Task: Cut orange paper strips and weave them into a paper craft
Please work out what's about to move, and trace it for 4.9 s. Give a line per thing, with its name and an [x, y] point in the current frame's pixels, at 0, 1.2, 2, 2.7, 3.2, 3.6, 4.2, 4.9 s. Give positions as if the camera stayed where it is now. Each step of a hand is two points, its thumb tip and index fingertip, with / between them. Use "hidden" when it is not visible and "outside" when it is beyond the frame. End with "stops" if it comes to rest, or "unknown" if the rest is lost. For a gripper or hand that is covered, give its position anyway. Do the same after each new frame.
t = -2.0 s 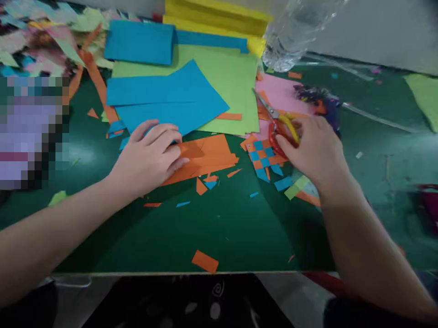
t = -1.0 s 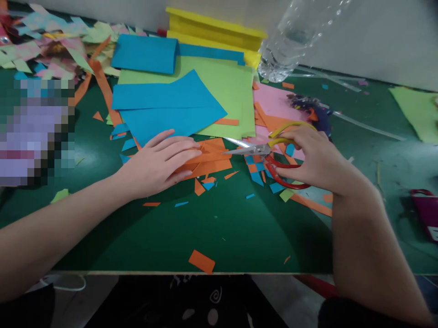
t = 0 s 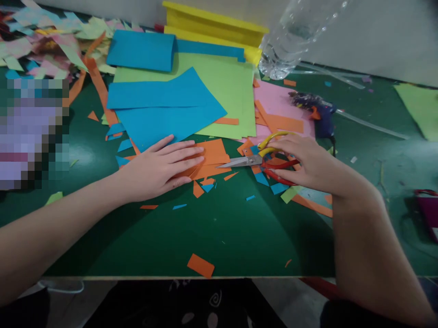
scissors with red and yellow handles: [260, 160] [251, 163] [258, 159] [260, 161] [258, 160] stops
left hand: [191, 176]/[205, 159] [192, 182]/[204, 161] [190, 169]/[195, 148] [186, 168]/[191, 159] [185, 168]/[196, 166] [186, 167]/[198, 161] stops
right hand: [268, 170]/[258, 155] [257, 174]/[251, 157] [266, 171]/[258, 154] [270, 169]/[263, 152] [268, 169]/[259, 154] stops

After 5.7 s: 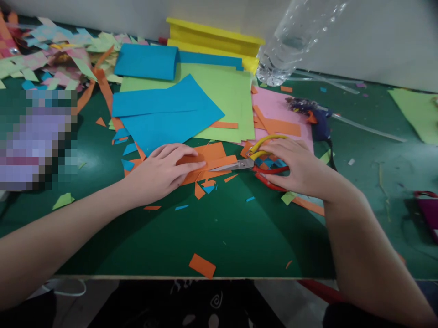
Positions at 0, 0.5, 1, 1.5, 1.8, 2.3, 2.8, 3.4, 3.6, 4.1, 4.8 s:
left hand: [185, 169]/[202, 166] [185, 169]/[201, 165] [186, 175]/[208, 167] [191, 185]/[210, 167] [192, 185]/[208, 167] [193, 185]/[209, 167] [196, 187]/[210, 166] stops

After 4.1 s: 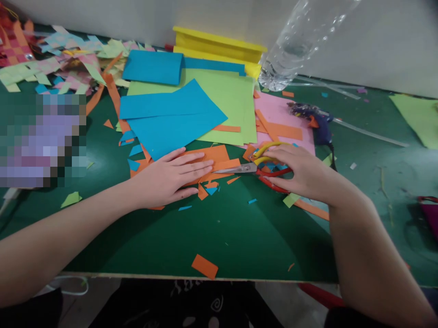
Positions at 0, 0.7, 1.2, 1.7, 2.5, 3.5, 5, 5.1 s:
scissors with red and yellow handles: [256, 168] [256, 168] [254, 169] [254, 168] [255, 168] [250, 171] stops
right hand: [265, 177]/[255, 164] [266, 176]/[258, 162] [264, 179]/[256, 162] [263, 178]/[255, 163] [265, 178]/[255, 161] [259, 183]/[251, 166] stops

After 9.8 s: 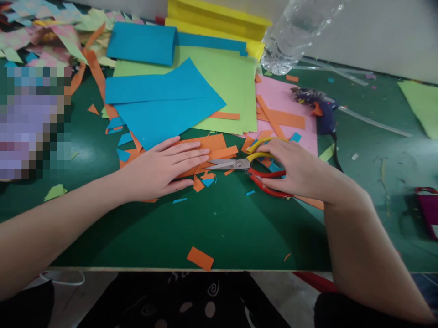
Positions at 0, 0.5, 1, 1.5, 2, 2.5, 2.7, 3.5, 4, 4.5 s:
left hand: [194, 180]/[209, 158] [194, 180]/[208, 155] [195, 180]/[208, 155] [194, 180]/[208, 155] [195, 180]/[208, 154] [194, 180]/[207, 155] [194, 180]/[208, 155] [182, 156]/[196, 143] [190, 162]/[200, 153] [190, 165]/[206, 158]
right hand: [257, 177]/[251, 159] [252, 178]/[247, 157] [250, 178]/[244, 158] [251, 176]/[246, 157] [248, 178]/[242, 158] [250, 178]/[245, 159] stops

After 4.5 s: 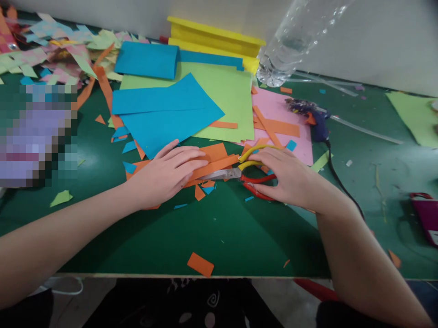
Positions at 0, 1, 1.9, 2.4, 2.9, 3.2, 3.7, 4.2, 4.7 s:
left hand: [191, 171]/[206, 164] [188, 171]/[207, 167] [186, 170]/[203, 168] [184, 170]/[202, 168] [186, 171]/[202, 169] [189, 171]/[203, 169] [190, 172]/[203, 170] [188, 171]/[204, 168] [190, 170]/[199, 169]

